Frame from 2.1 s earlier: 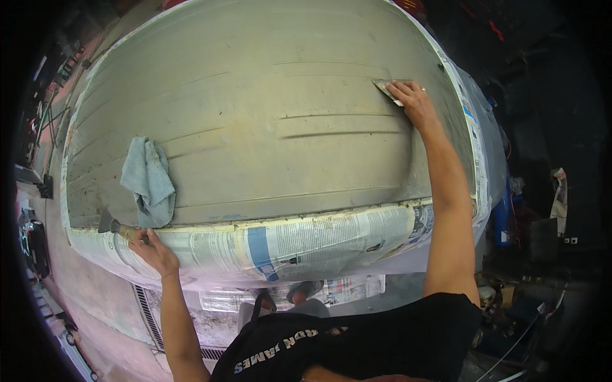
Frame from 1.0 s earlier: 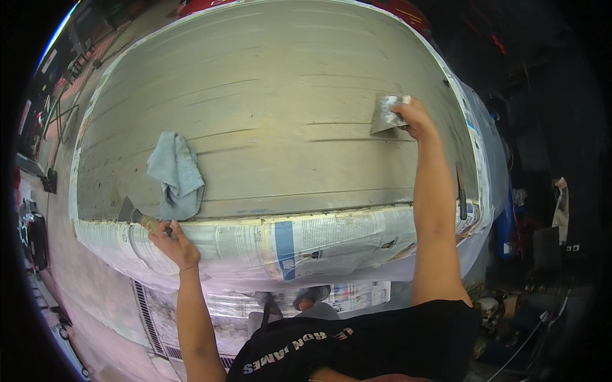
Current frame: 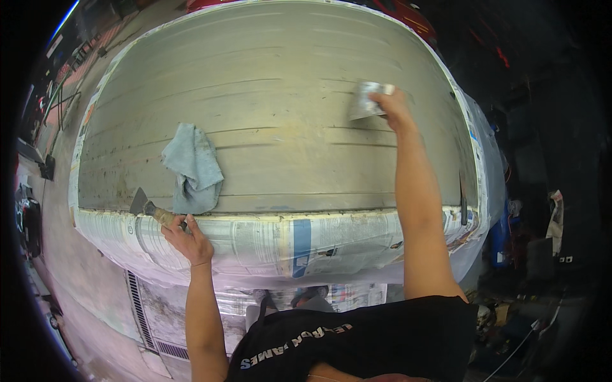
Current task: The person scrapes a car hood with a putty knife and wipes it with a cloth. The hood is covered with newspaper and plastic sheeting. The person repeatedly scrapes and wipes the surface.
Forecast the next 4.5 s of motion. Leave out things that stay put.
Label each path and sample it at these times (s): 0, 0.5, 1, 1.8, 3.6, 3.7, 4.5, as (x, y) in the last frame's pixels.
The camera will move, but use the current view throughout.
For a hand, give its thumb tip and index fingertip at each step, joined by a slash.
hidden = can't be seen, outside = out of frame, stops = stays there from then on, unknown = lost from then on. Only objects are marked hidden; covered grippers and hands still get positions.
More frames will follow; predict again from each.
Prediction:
wide flat metal scraper: (370, 101) (342, 87) (345, 80) (363, 68) (342, 88) (344, 89) (320, 135)
right hand: (365, 95)/(370, 88) (350, 75)/(353, 71) (350, 75)/(349, 67) (364, 63)/(358, 50) (337, 80)/(340, 72) (338, 81)/(341, 73) (334, 127)/(338, 122)

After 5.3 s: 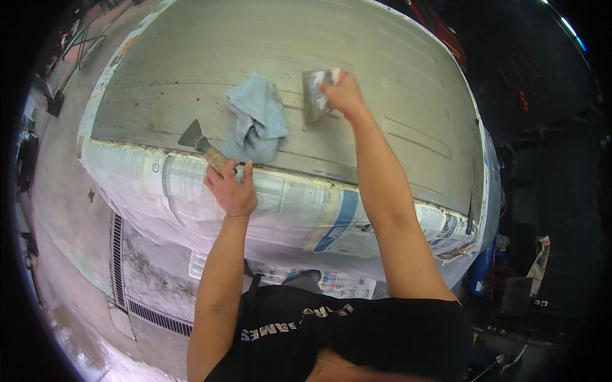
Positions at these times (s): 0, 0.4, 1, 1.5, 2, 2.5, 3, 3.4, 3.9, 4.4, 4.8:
wide flat metal scraper: (319, 94) (394, 124) (396, 228) (386, 233) (388, 170) (375, 156) (366, 152) (403, 158) (420, 201) (423, 189) (427, 188)
putty knife with handle: (208, 150) (218, 145) (253, 92) (131, 61) (54, 212) (119, 331) (110, 315) (90, 227) (106, 197) (169, 253) (248, 239)
light blue cloth: (255, 117) (255, 117) (252, 115) (184, 90) (84, 210) (136, 313) (131, 300) (121, 214) (154, 186) (214, 273) (267, 284)
left hand: (251, 164)/(237, 161) (259, 161)/(244, 157) (284, 132)/(269, 121) (164, 78)/(147, 68) (73, 217)/(61, 207) (120, 321)/(119, 323) (114, 304)/(112, 305) (109, 223)/(103, 223) (141, 202)/(132, 203) (199, 279)/(193, 276) (259, 278)/(262, 272)
right hand: (334, 87)/(342, 82) (395, 123)/(400, 119) (393, 237)/(396, 227) (386, 245)/(387, 232) (397, 185)/(402, 173) (383, 162)/(394, 156) (367, 157)/(383, 150) (407, 170)/(416, 162) (420, 214)/(436, 212) (399, 201)/(414, 197) (247, 259)/(249, 248)

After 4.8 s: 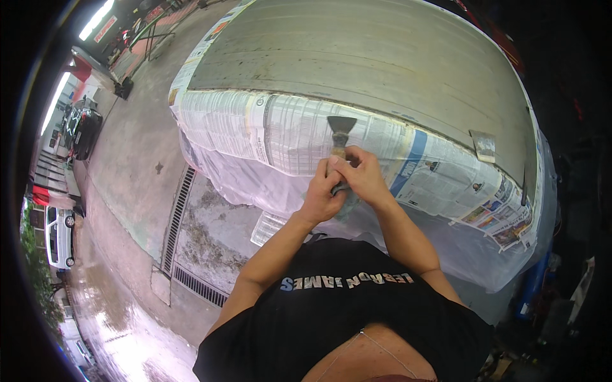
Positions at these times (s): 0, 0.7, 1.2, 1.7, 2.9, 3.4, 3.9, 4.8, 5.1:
putty knife with handle: (339, 145) (436, 184) (445, 145) (435, 131) (427, 122) (427, 119) (417, 117) (413, 113) (409, 111)
light blue cloth: (345, 199) (297, 121) (299, 119) (295, 120) (293, 123) stops
left hand: (340, 189)/(347, 177) (323, 107)/(317, 100) (333, 106)/(322, 99) (327, 107)/(319, 102) stops
right hand: (337, 158)/(338, 158) (436, 187)/(442, 179) (443, 147)/(448, 138) (438, 137)/(438, 130) (432, 128)/(431, 119) (433, 125)/(431, 117) (424, 122)/(423, 115) (418, 118)/(417, 110) (416, 118)/(414, 109)

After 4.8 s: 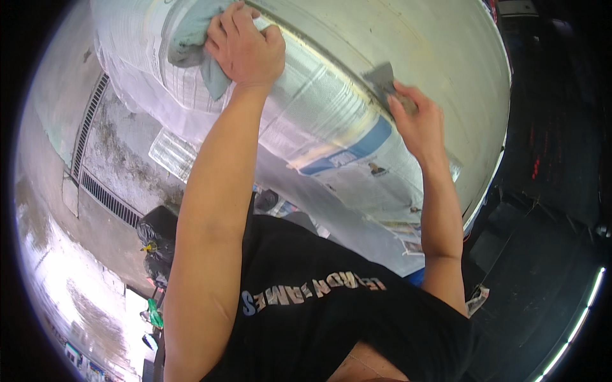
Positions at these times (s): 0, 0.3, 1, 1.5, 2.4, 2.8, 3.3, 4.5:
putty knife with handle: (390, 89) (386, 82) (387, 87) (381, 79) (413, 102) (429, 117) (410, 123) (409, 121)
right hand: (394, 100)/(398, 87) (391, 100)/(395, 84) (389, 100)/(394, 85) (382, 91)/(388, 76) (406, 112)/(421, 98) (437, 127)/(437, 108) (409, 132)/(411, 113) (411, 128)/(411, 110)

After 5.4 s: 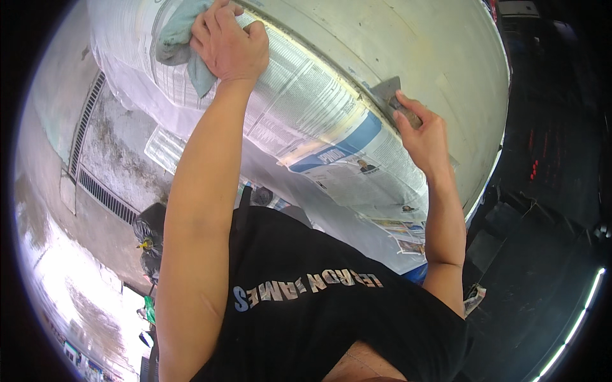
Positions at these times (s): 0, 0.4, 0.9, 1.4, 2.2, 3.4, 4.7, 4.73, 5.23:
putty knife with handle: (396, 101) (394, 98) (393, 94) (395, 99) (406, 111) (394, 109) (391, 97) (394, 102) (394, 103)

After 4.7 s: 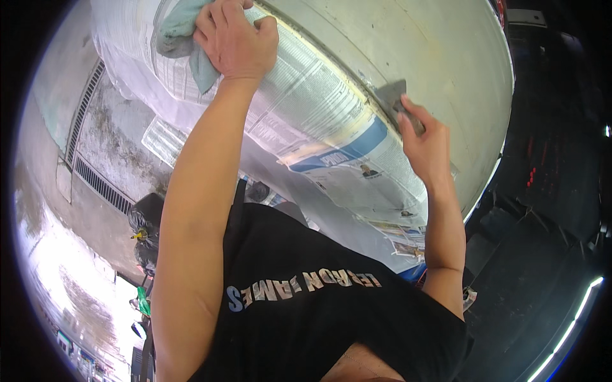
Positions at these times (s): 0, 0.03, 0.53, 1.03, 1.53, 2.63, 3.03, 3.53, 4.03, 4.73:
putty knife with handle: (399, 104) (401, 109) (402, 111) (395, 101) (391, 85) (402, 124) (394, 117) (392, 120) (393, 110) (392, 90)
light blue cloth: (185, 36) (186, 37) (187, 35) (187, 34) (186, 33) (189, 28) (192, 28) (196, 28) (197, 25) (197, 22)
right hand: (404, 115)/(405, 99) (405, 118)/(406, 101) (403, 117)/(405, 101) (395, 110)/(397, 93) (396, 100)/(397, 84) (405, 137)/(407, 121) (396, 129)/(400, 113) (394, 124)/(399, 109) (391, 121)/(398, 108) (392, 113)/(401, 98)

